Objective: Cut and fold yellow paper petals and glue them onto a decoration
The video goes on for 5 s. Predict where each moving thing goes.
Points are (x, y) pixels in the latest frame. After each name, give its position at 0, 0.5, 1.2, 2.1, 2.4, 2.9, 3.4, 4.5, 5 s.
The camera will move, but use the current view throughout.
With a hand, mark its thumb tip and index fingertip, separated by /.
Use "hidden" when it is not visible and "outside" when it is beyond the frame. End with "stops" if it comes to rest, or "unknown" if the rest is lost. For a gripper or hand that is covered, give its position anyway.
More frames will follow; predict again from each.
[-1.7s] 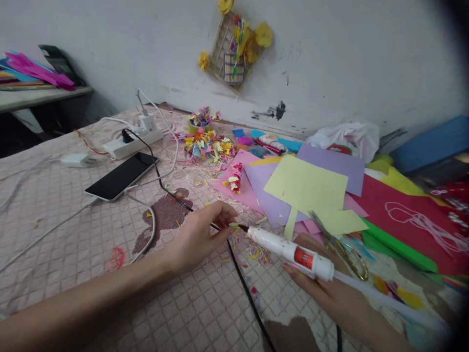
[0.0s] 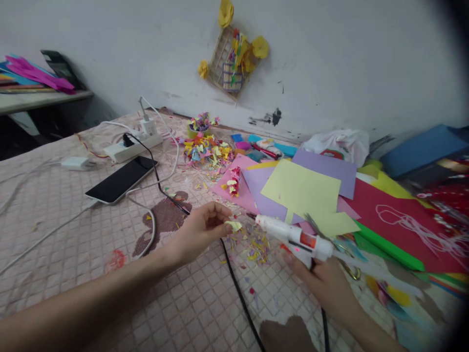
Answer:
white hot glue gun: (295, 238) (282, 202) (284, 206) stops
small pale yellow paper petal: (234, 226) (235, 229) (240, 236) (247, 252) (248, 256) (248, 254) (234, 223) (222, 208) (220, 205)
left hand: (234, 228)/(230, 219) (235, 230)/(230, 220) (240, 239)/(235, 226) (249, 259)/(245, 246) (252, 259)/(247, 246) (250, 257)/(244, 243) (235, 226)/(228, 214) (224, 208)/(218, 203) (221, 203)/(216, 200)
right hand: (287, 253)/(284, 253) (276, 212)/(274, 202) (295, 233)/(296, 230) (251, 257)/(255, 261) (253, 255)/(253, 261) (256, 254)/(255, 264) (257, 260)/(258, 267) unknown

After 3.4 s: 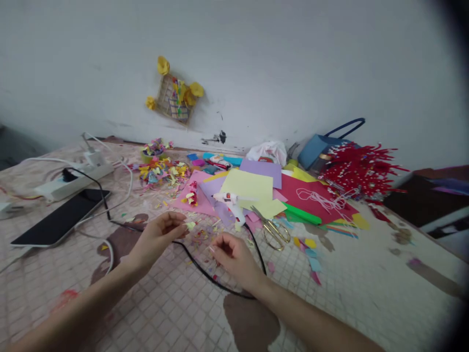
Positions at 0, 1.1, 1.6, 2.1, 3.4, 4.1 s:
small pale yellow paper petal: (191, 225) (181, 217) (180, 216) (179, 213) (174, 209) (162, 201)
red and pink paper decoration with petals: (191, 195) (191, 195) (191, 195) (191, 195) hidden (173, 228)
left hand: (191, 227)/(186, 220) (182, 216)/(178, 214) (179, 213)/(176, 213) (176, 213)/(173, 211) (172, 207)/(169, 208) (159, 202)/(158, 200)

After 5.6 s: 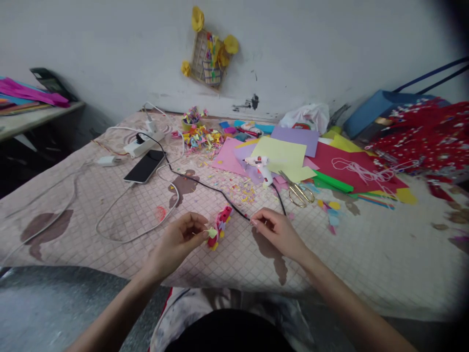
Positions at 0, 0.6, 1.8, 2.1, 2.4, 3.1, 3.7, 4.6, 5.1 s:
white hot glue gun: (262, 166) (262, 166) (260, 163) (261, 162) (262, 156) (262, 156) (261, 163) (279, 178) (274, 181)
small pale yellow paper petal: (211, 233) (212, 224) (227, 194) (233, 190) (242, 189) (243, 193) (238, 189) (231, 182) (231, 184)
left hand: (212, 235)/(208, 226) (210, 224)/(207, 215) (224, 194)/(221, 188) (229, 190)/(227, 184) (237, 189)/(237, 183) (239, 193)/(241, 186) (229, 188)/(229, 184) (225, 189)/(232, 178) (224, 192)/(233, 183)
right hand: (254, 222)/(252, 225) (253, 225)/(252, 230) (257, 171)/(257, 169) (265, 173)/(271, 165) (253, 191)/(250, 191) (249, 195)/(248, 197) (261, 174)/(263, 170) (278, 190)/(278, 198) (274, 193)/(274, 199)

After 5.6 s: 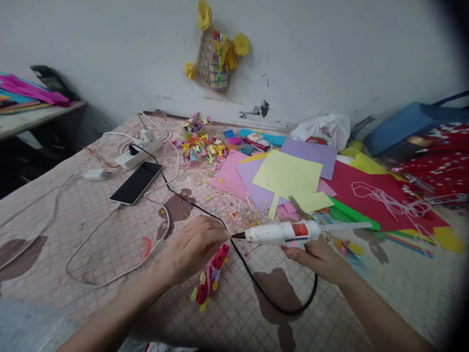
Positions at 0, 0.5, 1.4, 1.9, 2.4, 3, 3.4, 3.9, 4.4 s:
white hot glue gun: (284, 234) (283, 225) (255, 182) stops
small pale yellow paper petal: (229, 235) (229, 230) (216, 241) (213, 257) (201, 303) (205, 312) (206, 309) stops
left hand: (220, 241)/(231, 238) (217, 235)/(225, 232) (212, 242)/(210, 227) (208, 260)/(205, 243) (198, 301)/(195, 280) (198, 310)/(197, 290) (199, 307)/(195, 283) (200, 302)/(195, 280) (200, 301)/(197, 277)
right hand: (285, 248)/(281, 251) (282, 238)/(278, 240) (269, 202)/(271, 189) (263, 248)/(256, 241) (240, 303)/(231, 301) (228, 322)/(221, 323) (226, 322)/(219, 324) (225, 318)/(219, 323) (223, 325)/(208, 315)

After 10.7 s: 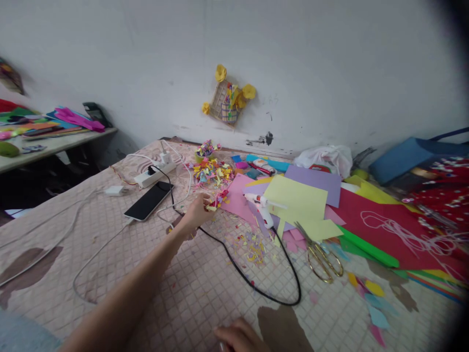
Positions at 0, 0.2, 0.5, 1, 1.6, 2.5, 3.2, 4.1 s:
smaller pale yellow paper sheet: (322, 230) (322, 230) (322, 230) (322, 230) (322, 230) (318, 224) (329, 220) (323, 227)
left hand: (213, 212)/(211, 200) (212, 213)/(210, 200) (208, 213)/(206, 200) (221, 245)/(224, 251) (252, 244)/(249, 246) (250, 249)/(250, 249) (248, 252)/(249, 252) (250, 256)/(252, 258)

